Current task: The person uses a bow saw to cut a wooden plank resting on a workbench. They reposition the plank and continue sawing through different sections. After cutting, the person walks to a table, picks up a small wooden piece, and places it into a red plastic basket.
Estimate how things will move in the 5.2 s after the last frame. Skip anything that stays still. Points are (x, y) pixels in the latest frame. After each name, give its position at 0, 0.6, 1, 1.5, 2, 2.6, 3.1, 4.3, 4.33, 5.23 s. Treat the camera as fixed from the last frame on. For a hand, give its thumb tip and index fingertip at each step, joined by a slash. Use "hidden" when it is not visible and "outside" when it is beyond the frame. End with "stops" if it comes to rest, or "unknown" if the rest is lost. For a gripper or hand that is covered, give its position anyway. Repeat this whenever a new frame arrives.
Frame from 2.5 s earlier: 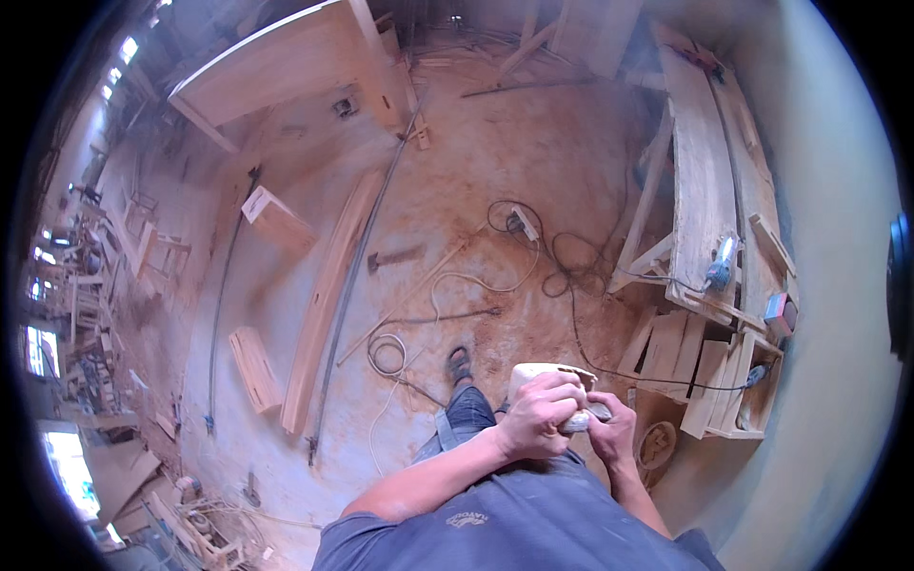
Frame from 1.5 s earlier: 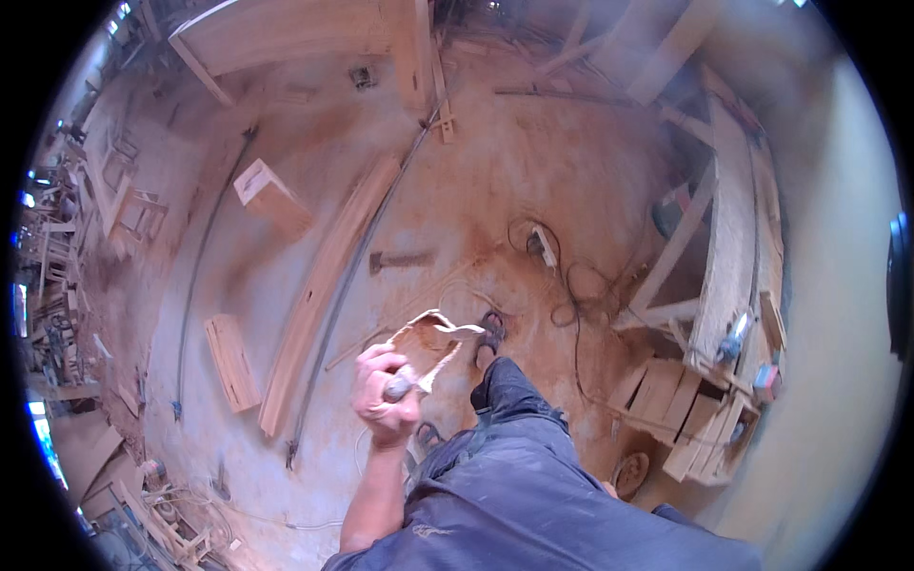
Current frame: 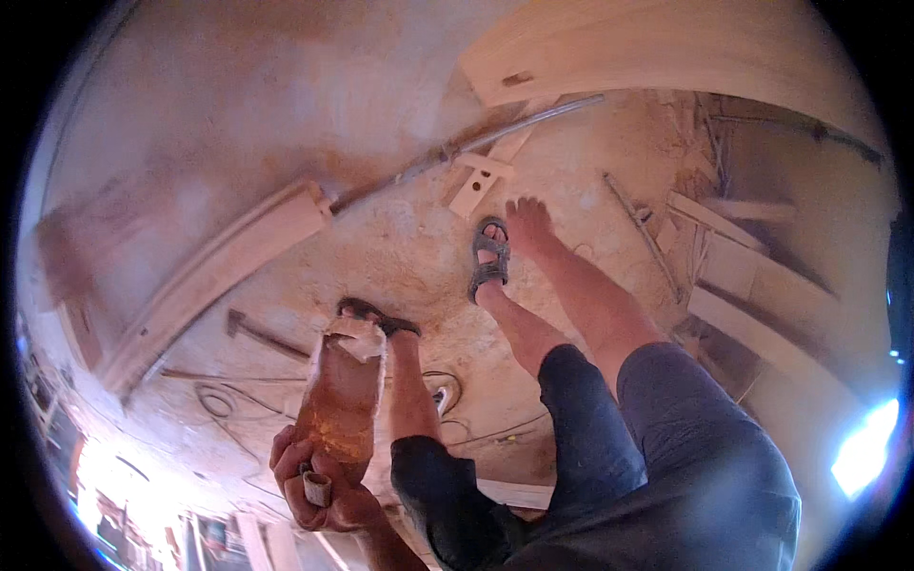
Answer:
cut plastic jug used as a glue pot: (343, 400) (331, 440) outside outside outside outside outside hidden hidden hidden
flat wooden strip: (484, 166) (448, 243) (408, 531) hidden outside outside outside hidden hidden hidden
glue-coated applicator stick: (360, 343) (354, 385) outside hidden outside outside outside hidden hidden hidden
left hand: (325, 455)/(314, 450) (321, 483)/(321, 492) outside outside outside outside outside unknown
right hand: (515, 225)/(516, 206) (478, 276)/(476, 267) (521, 488)/(484, 479) unknown

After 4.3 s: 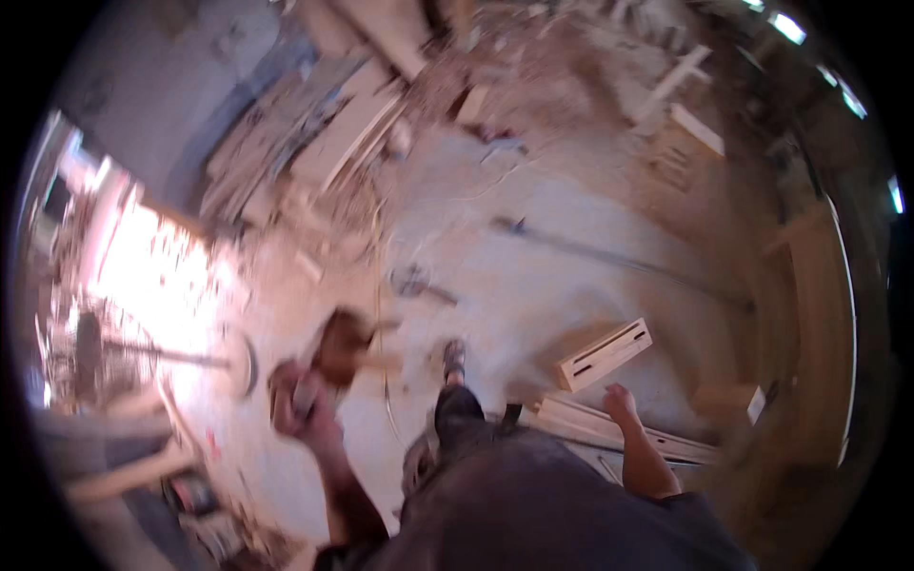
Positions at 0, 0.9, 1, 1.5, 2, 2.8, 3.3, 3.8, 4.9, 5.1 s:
cut plastic jug used as a glue pot: (337, 354) (385, 41) (378, 38) (359, 43) (336, 44) (345, 58) (335, 50) (331, 36) (318, 42) (319, 41)
flat wooden strip: (377, 364) (403, 47) (396, 43) (369, 43) (346, 41) (355, 53) (341, 45) (334, 32) (325, 37) (325, 37)
glue-coated applicator stick: (383, 325) (414, 38) (405, 34) (366, 34) (345, 36) (361, 49) (342, 43) (333, 29) (324, 46) (321, 48)
round red plastic lid: hidden hidden hidden (312, 67) (312, 67) (314, 97) (292, 62) (284, 67) (272, 88) (272, 88)
left hand: (306, 373)/(300, 369) (366, 44)/(365, 43) (361, 41)/(361, 39) (345, 47)/(343, 44) (332, 49)/(329, 48) (333, 47)/(336, 54) (332, 44)/(336, 52) (330, 38)/(332, 39) (316, 44)/(318, 43) (316, 44)/(318, 43)
right hand: (606, 394)/(604, 389) (608, 185)/(609, 184) (606, 163)/(607, 164) (567, 159)/(569, 163) (456, 31)/(458, 31) (333, 96)/(339, 97) (313, 59)/(315, 60) (299, 57)/(297, 62) (331, 41)/(323, 45) (326, 43)/(323, 46)

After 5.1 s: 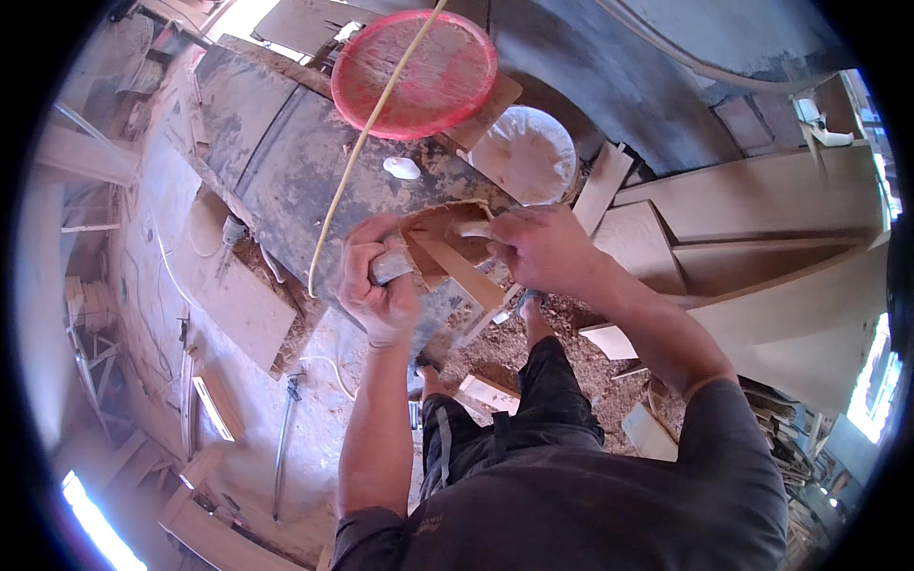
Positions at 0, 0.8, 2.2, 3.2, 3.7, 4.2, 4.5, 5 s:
cut plastic jug used as a glue pot: (440, 243) (429, 250) (462, 235) (461, 234) (408, 284) (406, 286) (400, 292) (394, 293)
flat wooden strip: (457, 268) (461, 269) (497, 251) (497, 267) (441, 317) stops
glue-coated applicator stick: (480, 228) (560, 162) (573, 141) (487, 228) (407, 285) (409, 285) (415, 284) (412, 296)
round red plastic lid: (414, 74) (414, 74) (414, 74) (414, 74) (412, 72) (471, 70) (578, 114) (523, 156)
left hand: (390, 243)/(388, 252) (396, 264)/(378, 258) (399, 233)/(379, 231) (397, 243)/(390, 248) (354, 298)/(348, 305) (351, 298)/(345, 303) (350, 311)/(343, 310) (334, 322)/(328, 328)
right hand: (500, 249)/(495, 232) (581, 161)/(579, 172) (603, 146)/(603, 155) (624, 144)/(615, 148) (479, 89)/(493, 104) (536, 100)/(540, 105) (610, 171)/(608, 173) (552, 199)/(552, 205)

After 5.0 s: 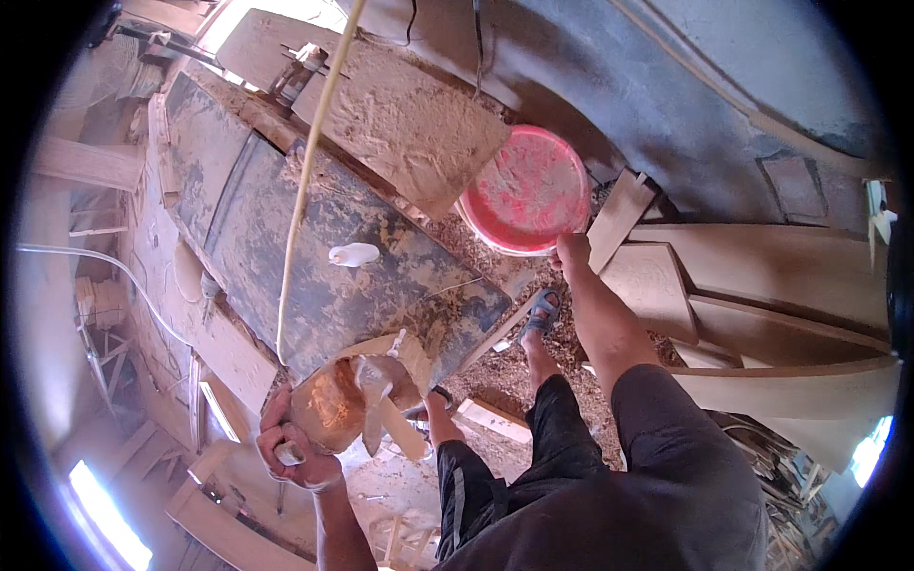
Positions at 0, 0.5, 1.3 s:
cut plastic jug used as a glue pot: (354, 395) (347, 401) (414, 303)
flat wooden strip: (397, 425) (396, 435) (482, 367)
left hand: (293, 431)/(291, 428) (289, 442)/(281, 432) (420, 478)/(411, 469)
right hand: (558, 236)/(558, 242) (540, 239)/(540, 225) (446, 359)/(442, 344)

